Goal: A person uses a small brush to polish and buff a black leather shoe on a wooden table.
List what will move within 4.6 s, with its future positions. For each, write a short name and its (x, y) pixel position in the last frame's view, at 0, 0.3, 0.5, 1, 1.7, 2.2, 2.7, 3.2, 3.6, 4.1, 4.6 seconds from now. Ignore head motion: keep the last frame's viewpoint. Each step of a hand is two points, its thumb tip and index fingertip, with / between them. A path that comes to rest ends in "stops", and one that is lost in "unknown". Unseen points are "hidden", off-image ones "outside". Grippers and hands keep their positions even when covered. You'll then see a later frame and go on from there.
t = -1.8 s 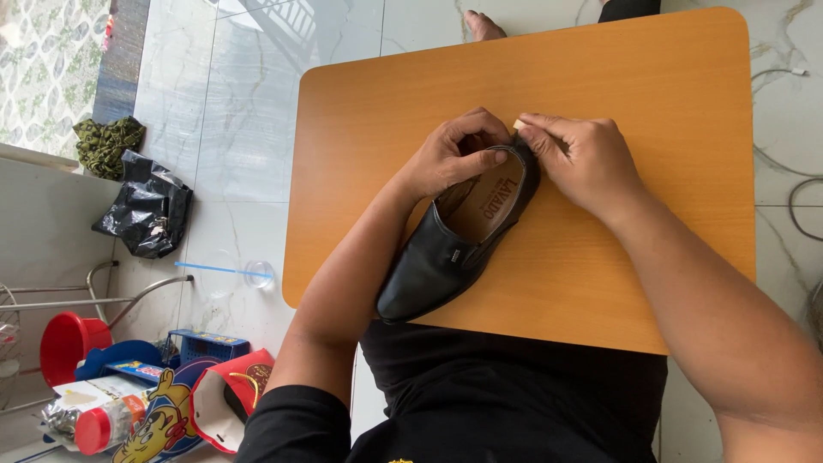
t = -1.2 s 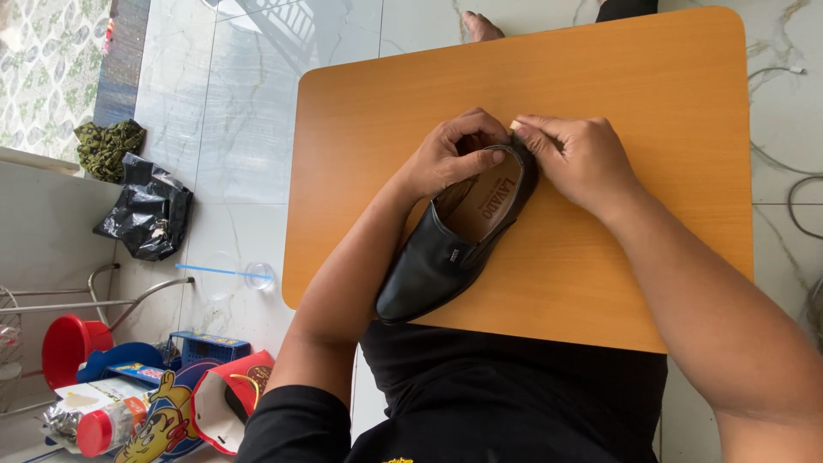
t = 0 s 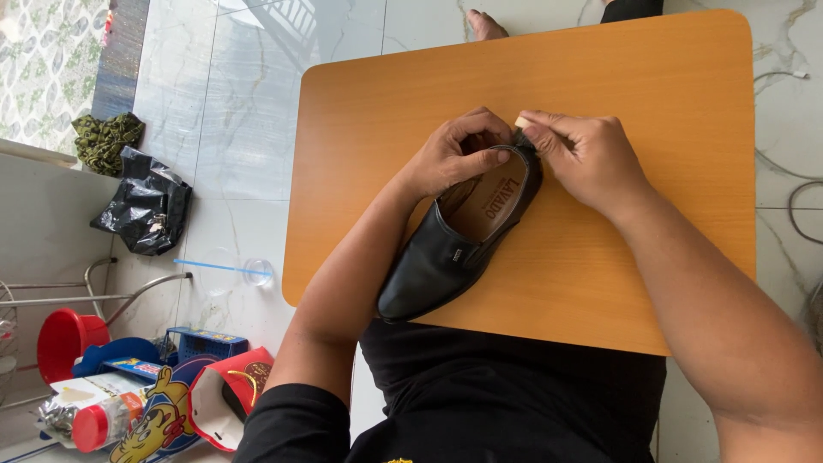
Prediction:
black leather shoe: (457, 238) (457, 237) (457, 239) (457, 239) (458, 237) (458, 238) (459, 238) (458, 237) (458, 238) (459, 239) (475, 226)
small wooden shoe brush: (525, 126) (524, 127) (521, 129) (523, 130) (520, 127) (523, 129) (524, 126) (521, 128) (521, 130) (526, 133) (528, 109)
left hand: (509, 154)/(512, 141) (509, 154)/(512, 141) (508, 154)/(514, 141) (508, 155)/(514, 144) (507, 155)/(513, 142) (509, 156)/(515, 146) (509, 154)/(515, 141) (508, 156)/(514, 143) (506, 155)/(511, 147) (502, 154)/(507, 144) (486, 120)/(508, 109)
right hand: (534, 131)/(523, 121) (530, 127)/(522, 118) (527, 129)/(515, 118) (532, 131)/(523, 124) (527, 128)/(513, 117) (528, 128)/(519, 120) (533, 126)/(522, 117) (527, 133)/(515, 120) (527, 129)/(518, 124) (528, 141)/(521, 119) (535, 112)/(523, 94)

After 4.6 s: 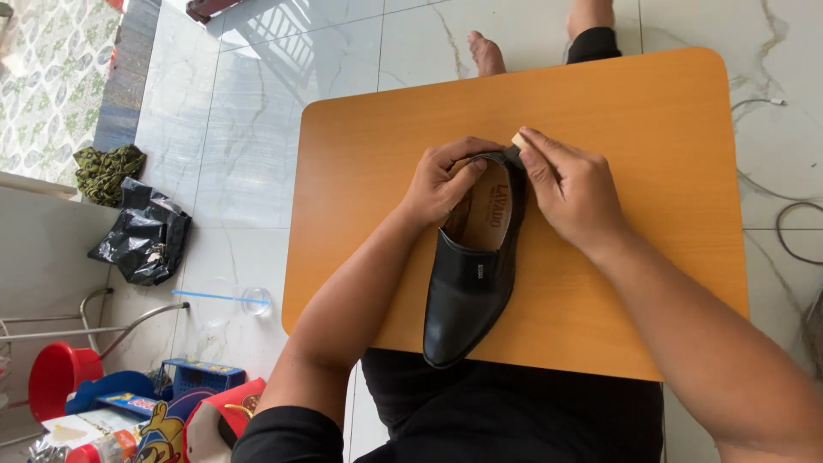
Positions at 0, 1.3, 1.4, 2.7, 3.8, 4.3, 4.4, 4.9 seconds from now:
black leather shoe: (473, 257) (505, 244) (509, 245) (502, 252) stops
small wooden shoe brush: (521, 145) (517, 141) (524, 140) (495, 159) (496, 165) (500, 143) (494, 153) (496, 151)
left hand: (481, 155)/(502, 145) (476, 152)/(497, 137) (477, 151)/(497, 140) (472, 151)/(486, 148) stops
right hand: (528, 148)/(516, 131) (520, 154)/(513, 121) (520, 154)/(511, 125) (492, 164)/(482, 143) (503, 174)/(491, 150) (505, 149)/(493, 133) (505, 161)/(485, 136) (510, 160)/(491, 132)

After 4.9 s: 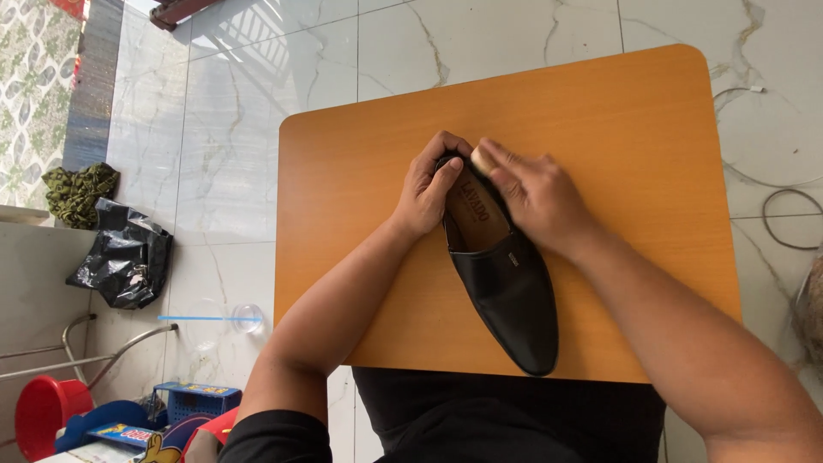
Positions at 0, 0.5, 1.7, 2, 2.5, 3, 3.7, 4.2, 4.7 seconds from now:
right hand: (500, 170)/(478, 142) (498, 164)/(490, 133) (493, 172)/(481, 145) (492, 173)/(479, 143) (499, 166)/(491, 139) (498, 163)/(483, 136) (491, 187)/(476, 153) (495, 172)/(482, 142) (499, 167)/(489, 142)

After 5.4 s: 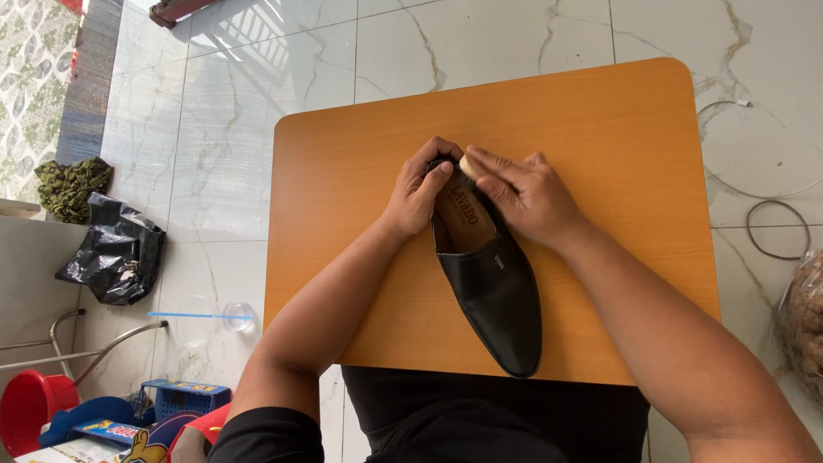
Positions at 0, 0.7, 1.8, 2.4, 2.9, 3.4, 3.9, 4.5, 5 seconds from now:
small wooden shoe brush: (473, 168) (478, 168) (482, 177) (485, 173) (484, 171) (488, 165) (491, 165) (486, 176) (488, 167)
left hand: (447, 161)/(464, 159) (447, 157)/(467, 158) (451, 163)/(474, 148) stops
right hand: (484, 177)/(467, 154) (480, 178)/(488, 164) (474, 190)/(494, 185) (478, 186)/(494, 183) (479, 186)/(493, 182) (482, 175)/(499, 172) (484, 175)/(504, 170) (477, 190)/(496, 188) (480, 177)/(500, 175)

